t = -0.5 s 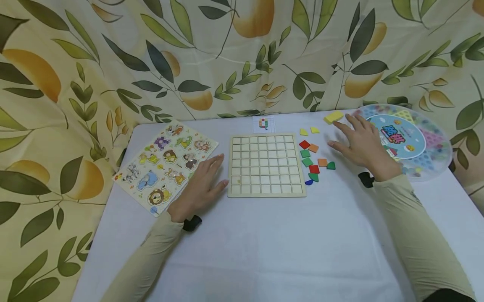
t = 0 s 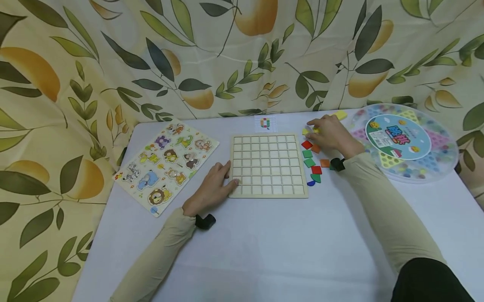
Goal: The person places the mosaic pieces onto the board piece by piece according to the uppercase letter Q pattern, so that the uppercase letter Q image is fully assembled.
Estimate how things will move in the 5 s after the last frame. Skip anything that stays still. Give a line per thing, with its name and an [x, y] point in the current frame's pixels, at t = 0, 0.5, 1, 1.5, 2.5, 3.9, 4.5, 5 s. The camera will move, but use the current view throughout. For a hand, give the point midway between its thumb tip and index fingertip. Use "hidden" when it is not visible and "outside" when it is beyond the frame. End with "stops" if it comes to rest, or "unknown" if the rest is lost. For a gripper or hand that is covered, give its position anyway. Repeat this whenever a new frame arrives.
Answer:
yellow mosaic tile: [305, 132] [305, 132] [304, 132] [304, 131] [284, 134] [251, 146] stops
right hand: [315, 131] [312, 133] [310, 133] [310, 131] [294, 132] [262, 144] stops

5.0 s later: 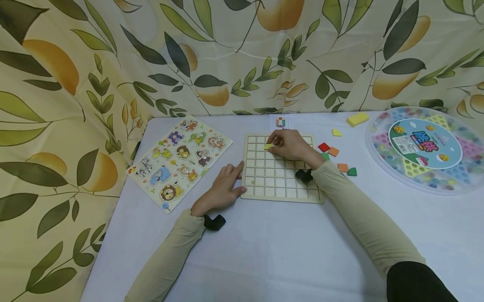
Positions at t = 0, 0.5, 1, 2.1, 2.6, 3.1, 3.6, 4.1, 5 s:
red square mosaic tile: [324, 148] [324, 148] [324, 148] hidden [324, 148] [323, 148] [323, 147] [321, 138] [289, 144]
right hand: [278, 147] [280, 147] [280, 148] [323, 145] [330, 150] [331, 150] [332, 148] [328, 140] [298, 145]

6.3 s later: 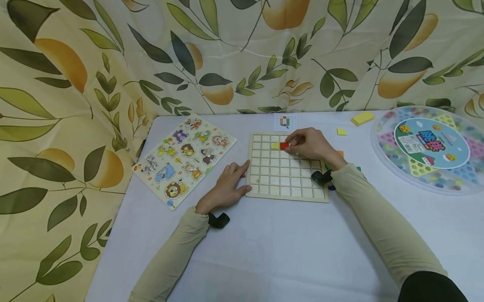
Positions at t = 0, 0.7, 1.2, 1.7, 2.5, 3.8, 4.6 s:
yellow mosaic tile: [342, 132] [342, 132] [342, 132] [342, 132] [339, 138] [325, 137] [306, 144]
right hand: [295, 146] [306, 140] [342, 136] [349, 137] [348, 139] [334, 138] [315, 144]

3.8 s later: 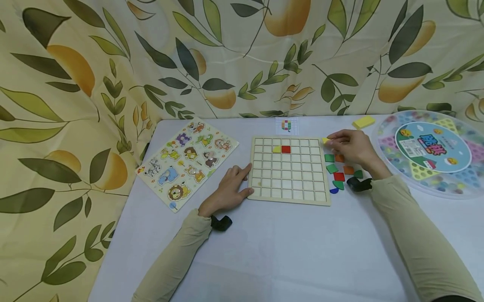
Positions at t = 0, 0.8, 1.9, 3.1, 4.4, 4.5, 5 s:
yellow mosaic tile: [326, 140] [307, 147] [295, 149] stops
right hand: [335, 142] [316, 147] [305, 150] [305, 151] [345, 152] [346, 153] [346, 157]

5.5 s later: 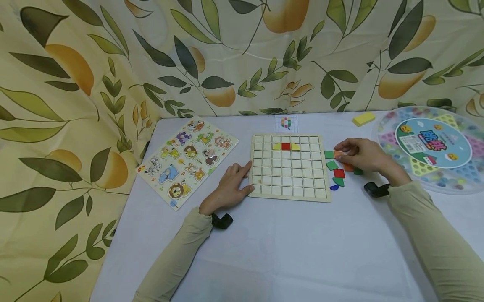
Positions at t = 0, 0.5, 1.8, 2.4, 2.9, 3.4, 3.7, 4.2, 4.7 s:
green square mosaic tile: [329, 154] [329, 153] [308, 149] [300, 152] [295, 154] stops
right hand: [343, 153] [339, 154] [318, 149] [311, 152] [306, 153] [306, 154] [306, 155] [308, 154] [322, 154]

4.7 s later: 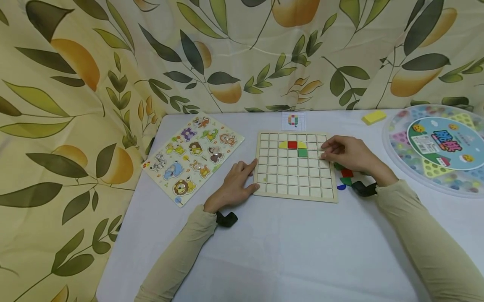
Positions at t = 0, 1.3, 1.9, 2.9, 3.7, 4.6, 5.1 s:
green square mosaic tile: [338, 166] [338, 166] [339, 163] [337, 153] [317, 161] [307, 162] [307, 162]
right hand: [329, 153] [347, 159] [346, 162] [344, 153] [326, 161] [317, 164] [317, 164]

